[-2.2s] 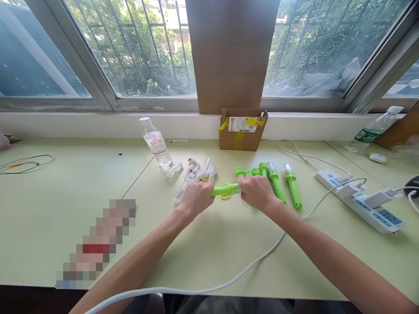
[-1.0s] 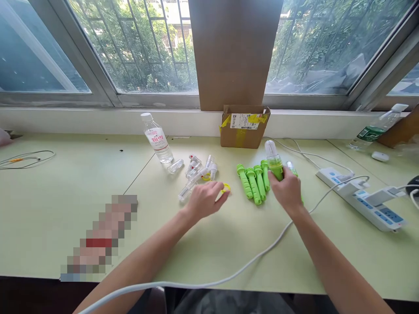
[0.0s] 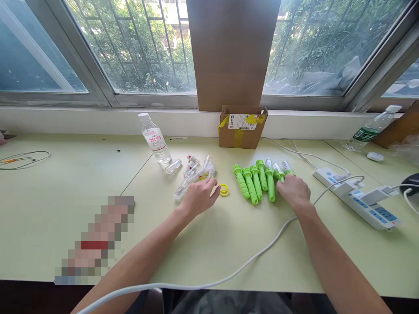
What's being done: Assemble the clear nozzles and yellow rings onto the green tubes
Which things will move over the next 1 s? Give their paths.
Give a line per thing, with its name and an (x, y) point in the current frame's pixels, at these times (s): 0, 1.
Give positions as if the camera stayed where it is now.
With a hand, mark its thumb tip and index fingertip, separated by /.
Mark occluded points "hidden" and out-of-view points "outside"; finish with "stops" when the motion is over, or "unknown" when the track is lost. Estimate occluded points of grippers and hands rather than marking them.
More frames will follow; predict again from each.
right hand: (281, 182)/(283, 185) (199, 249)/(189, 238)

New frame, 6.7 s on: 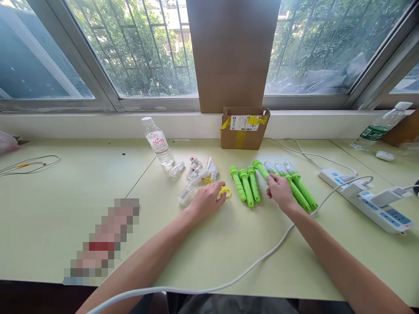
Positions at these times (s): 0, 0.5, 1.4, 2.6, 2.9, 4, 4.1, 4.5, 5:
green tube: (264, 174) (279, 185) (248, 201) (241, 199) (242, 198) (242, 198) (242, 198) (242, 209) (239, 214)
yellow ring: (225, 189) (223, 186) (222, 185) (225, 187) (226, 187) (227, 188) (227, 188) (231, 185) (239, 187)
left hand: (223, 192)/(223, 188) (222, 192)/(224, 183) (222, 190)/(225, 182) (228, 188)/(227, 187) (230, 192)/(229, 186) (234, 199)/(223, 193) (234, 197)/(225, 191) (234, 193)/(232, 185) (240, 198)/(238, 186)
right hand: (267, 177)/(263, 176) (262, 187)/(266, 197) (245, 207)/(240, 203) (245, 205)/(240, 195) (245, 204)/(240, 194) (245, 203)/(239, 192) (245, 203)/(239, 191) (240, 207)/(241, 185) (238, 203)/(240, 187)

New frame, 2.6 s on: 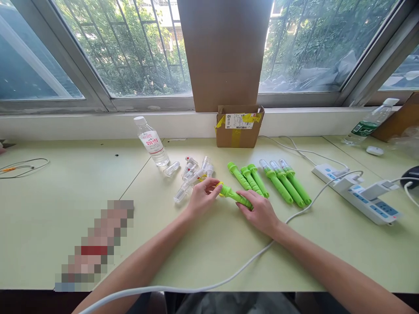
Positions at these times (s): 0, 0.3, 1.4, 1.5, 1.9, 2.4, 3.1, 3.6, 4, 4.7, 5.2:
green tube: (236, 197) (237, 196) (237, 196) (237, 196) (237, 206) (234, 212) (229, 189) (227, 190) (227, 191) (229, 195) (230, 194)
yellow ring: (220, 186) (221, 186) (223, 187) (223, 187) (226, 183) (234, 185) (240, 179) (239, 182) (241, 183) stops
left hand: (223, 186)/(222, 186) (226, 190)/(225, 184) (230, 197)/(219, 191) (230, 195)/(220, 190) (229, 192)/(228, 184) (235, 196)/(233, 184) (230, 195)/(231, 185) (229, 196)/(228, 188) (228, 197)/(228, 192) (228, 201)/(229, 194) (231, 201)/(231, 194)
right hand: (240, 203)/(236, 193) (241, 202)/(236, 192) (241, 201)/(235, 190) (241, 201)/(235, 190) (235, 205)/(237, 183) (233, 201)/(235, 185) (237, 190)/(240, 183) (236, 188)/(237, 183) (236, 190)/(240, 186) (238, 191)/(247, 192) (239, 191)/(248, 191)

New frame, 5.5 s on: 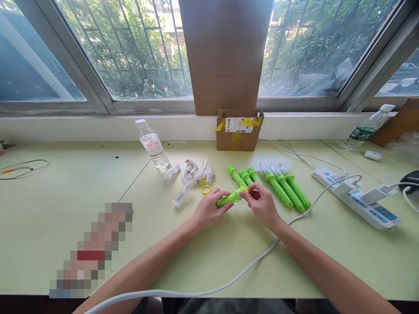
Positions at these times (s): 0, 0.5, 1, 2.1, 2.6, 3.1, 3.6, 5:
green tube: (230, 198) (231, 195) (229, 199) (225, 204) (223, 206) (222, 206) (221, 206) (226, 198)
left hand: (232, 204)/(232, 198) (235, 200)/(234, 198) (230, 197)/(230, 206) (233, 199)/(231, 203) (229, 196)/(232, 204) (231, 202)/(230, 209) (229, 202)/(231, 208) (230, 198)/(229, 203)

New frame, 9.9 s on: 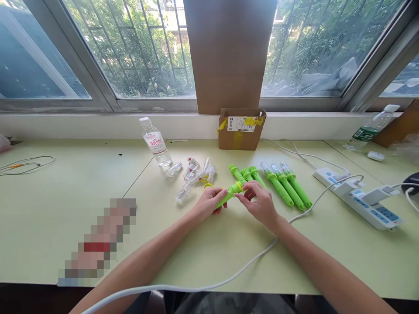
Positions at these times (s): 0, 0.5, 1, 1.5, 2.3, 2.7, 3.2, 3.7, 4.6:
left hand: (229, 191)/(228, 202) (232, 196)/(230, 201) (230, 194)/(226, 204) (227, 192)/(226, 205) (231, 199)/(226, 198) (233, 197)/(228, 200) (232, 195)/(228, 201) (231, 193)/(228, 202) (236, 203)/(228, 200)

